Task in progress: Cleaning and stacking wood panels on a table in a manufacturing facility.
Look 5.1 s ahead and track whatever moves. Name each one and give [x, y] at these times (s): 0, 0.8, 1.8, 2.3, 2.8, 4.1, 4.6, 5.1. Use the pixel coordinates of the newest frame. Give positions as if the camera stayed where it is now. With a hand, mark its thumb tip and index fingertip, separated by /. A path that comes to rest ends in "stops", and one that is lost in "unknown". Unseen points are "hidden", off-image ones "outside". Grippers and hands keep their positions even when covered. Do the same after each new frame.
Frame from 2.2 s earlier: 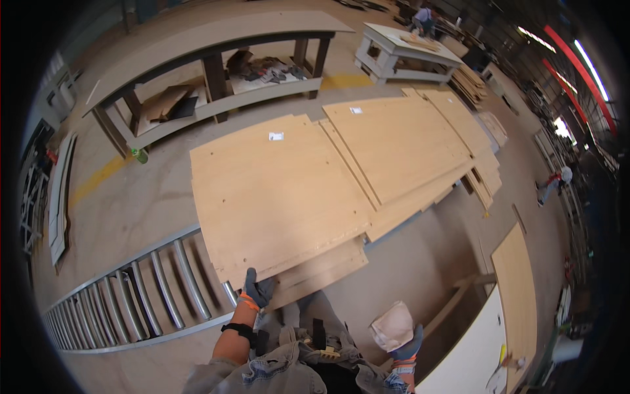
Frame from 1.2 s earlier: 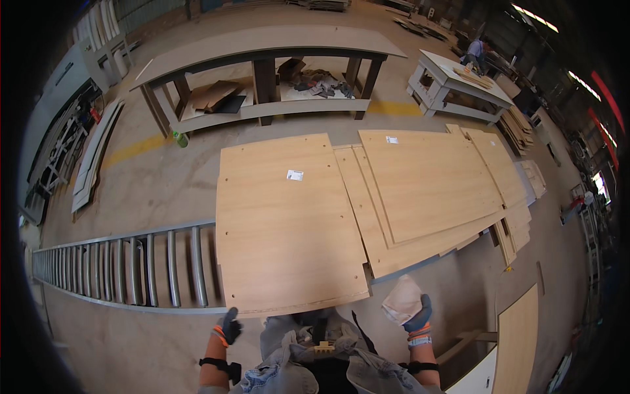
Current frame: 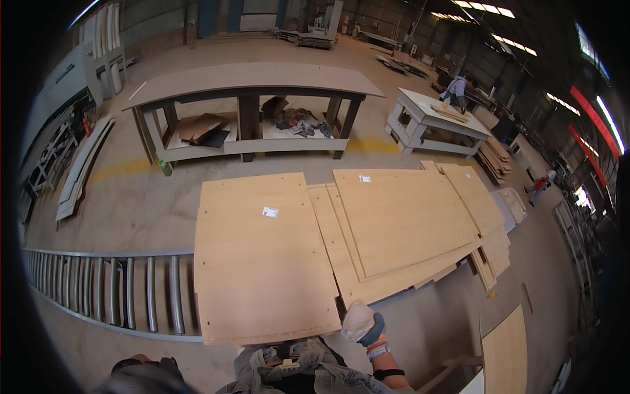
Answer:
light wood panel with drilled holes and white label: [264, 271] [264, 271] [264, 271] [264, 271] [264, 271] [269, 274] [267, 276] [264, 291]
stained white cleaning cloth: [357, 321] [354, 322] [354, 325] [353, 324] [353, 322] [359, 325] [352, 327] [350, 336]
left hand: outside [148, 336]/[134, 322] [120, 327]/[98, 302] unknown
right hand: [378, 314]/[361, 307] [371, 316]/[355, 309] [371, 319]/[356, 311] [370, 318]/[354, 309] [371, 316]/[354, 308] [352, 317]/[355, 319] [354, 313]/[353, 322] [354, 326]/[350, 332]

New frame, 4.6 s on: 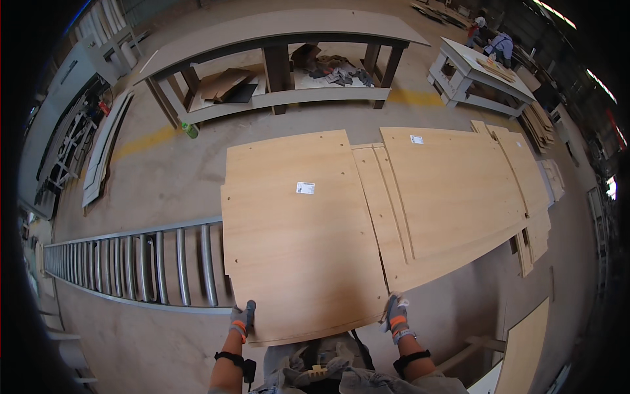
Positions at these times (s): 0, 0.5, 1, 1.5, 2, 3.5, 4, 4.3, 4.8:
light wood panel with drilled holes and white label: [303, 256] [299, 271] [308, 275] [303, 272] [305, 276] outside outside outside outside
stained white cleaning cloth: [391, 307] [386, 312] [383, 334] [379, 358] [373, 387] hidden hidden hidden outside
left hand: [253, 303]/[247, 305] [241, 300]/[248, 307] [239, 300]/[240, 312] [226, 300]/[233, 312] [204, 279]/[222, 279] outside outside outside outside
right hand: [394, 294]/[392, 301] [392, 302]/[387, 307] [388, 299]/[385, 305] [393, 300]/[392, 305] [376, 383]/[370, 379] outside outside outside outside

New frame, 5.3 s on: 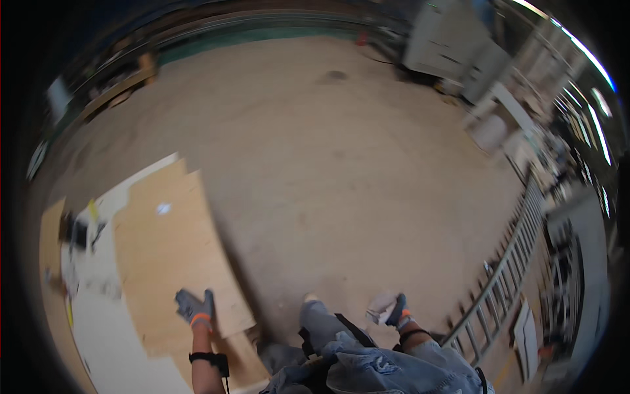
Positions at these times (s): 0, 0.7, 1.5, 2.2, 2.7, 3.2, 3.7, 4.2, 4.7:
stained white cleaning cloth: [382, 308] [316, 202] [154, 207] [113, 248] [137, 330] [211, 329] [222, 331] [218, 336] [209, 270]
left hand: [197, 301]/[169, 301] [206, 305]/[177, 311] [186, 277]/[167, 294] [185, 271]/[172, 291] [200, 287]/[205, 313] [248, 301]/[249, 297] [234, 291]/[238, 293] [248, 268]/[253, 270] [246, 292]/[248, 283]
right hand: [386, 292]/[372, 292] [327, 191]/[311, 191] [154, 227]/[149, 209] [123, 268]/[112, 260] [155, 340]/[141, 344] [218, 314]/[220, 329] [225, 312]/[228, 334] [231, 321]/[229, 343] [240, 259]/[226, 277]

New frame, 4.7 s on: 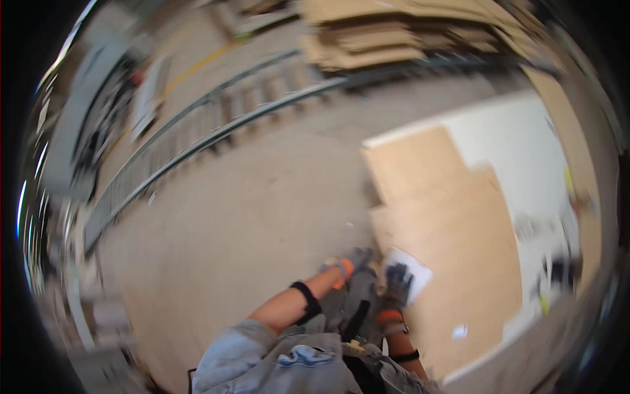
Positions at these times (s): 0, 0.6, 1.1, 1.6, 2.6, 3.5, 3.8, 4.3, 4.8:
light wood panel with drilled holes and white label: [451, 264] [451, 264] [451, 264] [451, 264] [451, 264] [447, 263] [448, 265] [455, 281] [482, 338]
stained white cleaning cloth: [407, 274] [418, 353] [492, 315] [378, 251] [413, 363] hidden hidden [423, 381] outside
left hand: [370, 249]/[367, 258] [388, 240]/[380, 249] [383, 244]/[374, 253] [350, 256]/[344, 244] [401, 217]/[385, 205] [374, 233]/[362, 217] [373, 235]/[362, 220] [384, 224]/[369, 208] [435, 247]/[434, 207]
right hand: [371, 285]/[390, 266] [401, 341]/[420, 343] [489, 298]/[499, 306] [358, 274]/[364, 250] [419, 358]/[413, 357] [427, 348]/[430, 350] [430, 352]/[431, 351] [438, 376]/[448, 374] outside

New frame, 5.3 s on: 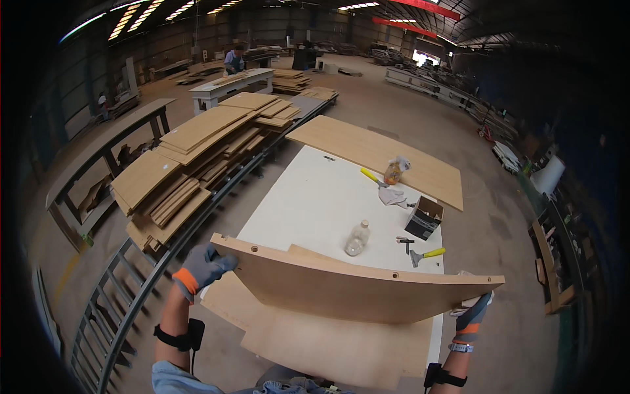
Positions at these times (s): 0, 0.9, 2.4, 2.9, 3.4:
light wood panel with drilled holes and white label: [345, 294] [337, 312] [335, 320] [332, 315] [335, 323]
stained white cleaning cloth: [467, 303] [420, 337] [430, 353] [427, 335] [395, 326]
left hand: [233, 261]/[229, 257] [260, 285]/[247, 294] [256, 338]/[240, 341] [247, 341]/[237, 344] [299, 317]/[296, 306]
right hand: [488, 291]/[481, 283] [431, 323]/[427, 326] [444, 341]/[434, 335] [443, 338]/[438, 325] [436, 331]/[412, 308]

